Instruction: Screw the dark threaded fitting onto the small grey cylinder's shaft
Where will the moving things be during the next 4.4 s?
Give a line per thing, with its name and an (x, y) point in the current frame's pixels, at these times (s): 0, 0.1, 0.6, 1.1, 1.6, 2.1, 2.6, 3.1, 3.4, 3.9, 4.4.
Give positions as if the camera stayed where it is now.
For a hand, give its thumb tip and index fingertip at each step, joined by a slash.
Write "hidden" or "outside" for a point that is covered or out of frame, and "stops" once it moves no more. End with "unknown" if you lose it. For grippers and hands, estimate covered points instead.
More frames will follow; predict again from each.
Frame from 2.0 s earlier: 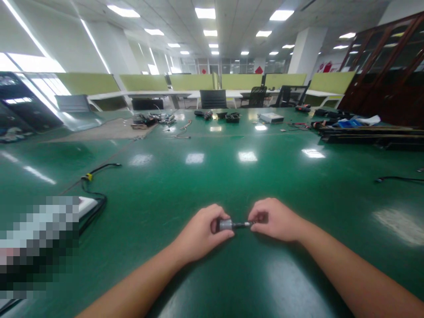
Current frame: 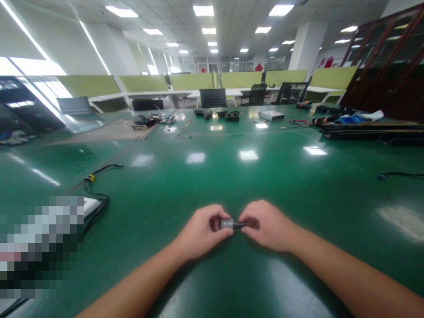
dark threaded fitting: (244, 224) (244, 224) (246, 224) (250, 223) (256, 219) (256, 221) (239, 224) (241, 226) (241, 226) (244, 225) (246, 224)
right hand: (244, 230)/(242, 228) (244, 230)/(243, 228) (247, 229)/(246, 228) (251, 227)/(249, 226) (257, 222)/(255, 221) (258, 225)/(255, 224) (238, 230)/(236, 228) (241, 231)/(237, 229) (242, 230)/(238, 229) (242, 231)/(241, 229) (246, 229)/(245, 228)

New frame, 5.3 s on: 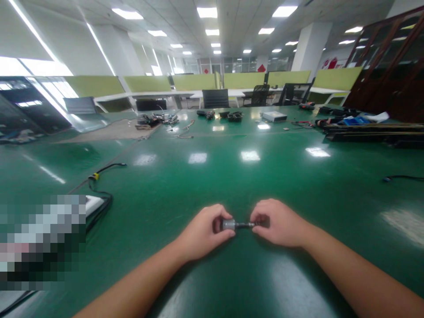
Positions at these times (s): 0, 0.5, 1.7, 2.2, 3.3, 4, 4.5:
dark threaded fitting: (256, 223) (260, 221) (243, 227) (244, 228) (249, 224) (254, 222) (261, 218)
right hand: (255, 229)/(254, 227) (262, 227)/(260, 226) (242, 233)/(240, 230) (244, 234)/(243, 232) (249, 229)/(248, 228) (255, 227)/(254, 226) (262, 223)/(260, 222)

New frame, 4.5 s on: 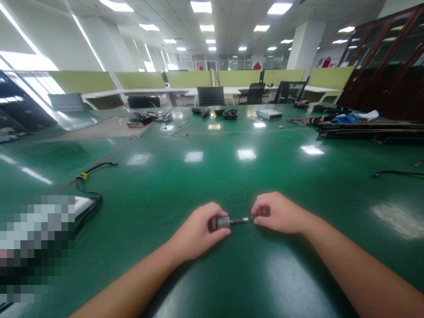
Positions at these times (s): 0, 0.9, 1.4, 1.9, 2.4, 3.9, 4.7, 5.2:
dark threaded fitting: (256, 216) (237, 222) (238, 222) (240, 223) (242, 222) (256, 218) (237, 221) (237, 223)
right hand: (256, 220)/(254, 219) (237, 227)/(235, 226) (236, 227)/(235, 227) (239, 228)/(238, 227) (243, 227)/(240, 226) (258, 223)/(255, 221) (236, 226)/(234, 224) (234, 229)/(232, 225)

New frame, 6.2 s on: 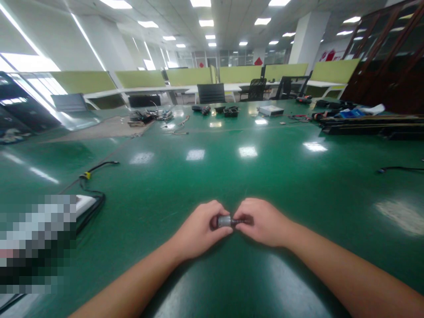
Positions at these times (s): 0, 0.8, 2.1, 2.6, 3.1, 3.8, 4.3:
dark threaded fitting: (238, 221) (243, 221) (256, 219) (237, 219) (238, 222) (240, 223) (243, 224)
right hand: (238, 226)/(236, 225) (243, 225)/(242, 224) (259, 223)/(256, 222) (235, 226)/(233, 224) (236, 229)/(234, 226) (239, 228)/(237, 228) (243, 228)/(242, 227)

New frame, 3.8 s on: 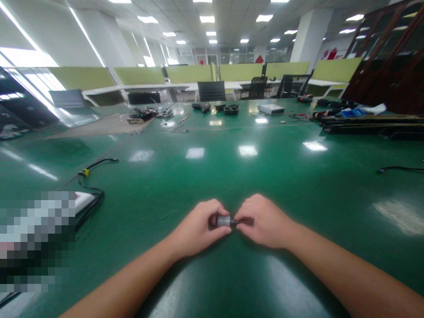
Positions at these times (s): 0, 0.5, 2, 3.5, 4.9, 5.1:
small grey cylinder with shaft: (223, 222) (223, 221) (219, 213) (215, 213) (217, 207) (217, 208)
dark threaded fitting: (238, 222) (242, 222) (254, 208) (230, 212) (231, 207) (232, 207)
left hand: (229, 229)/(226, 221) (229, 229)/(226, 220) (222, 220)/(222, 212) (219, 219)/(217, 212) (222, 213)/(219, 207) (221, 214)/(219, 207)
right hand: (238, 227)/(236, 227) (241, 226)/(240, 226) (256, 211)/(253, 211) (232, 218)/(224, 204) (232, 211)/(228, 209) (231, 212)/(228, 209)

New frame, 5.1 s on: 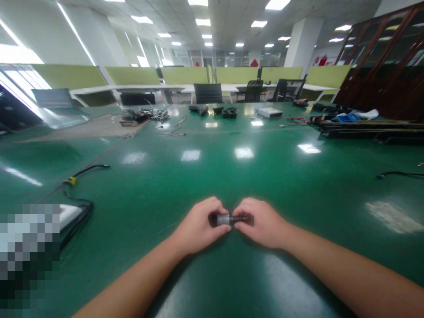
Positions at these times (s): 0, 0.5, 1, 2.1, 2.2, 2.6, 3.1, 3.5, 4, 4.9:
right hand: (238, 224)/(234, 221) (241, 222)/(237, 220) (242, 220)/(239, 219) (242, 219)/(239, 218) (236, 222)/(233, 220) (237, 222)/(234, 220) (237, 223)/(233, 221) (238, 224)/(234, 222) (240, 223)/(240, 222) (245, 218)/(245, 217)

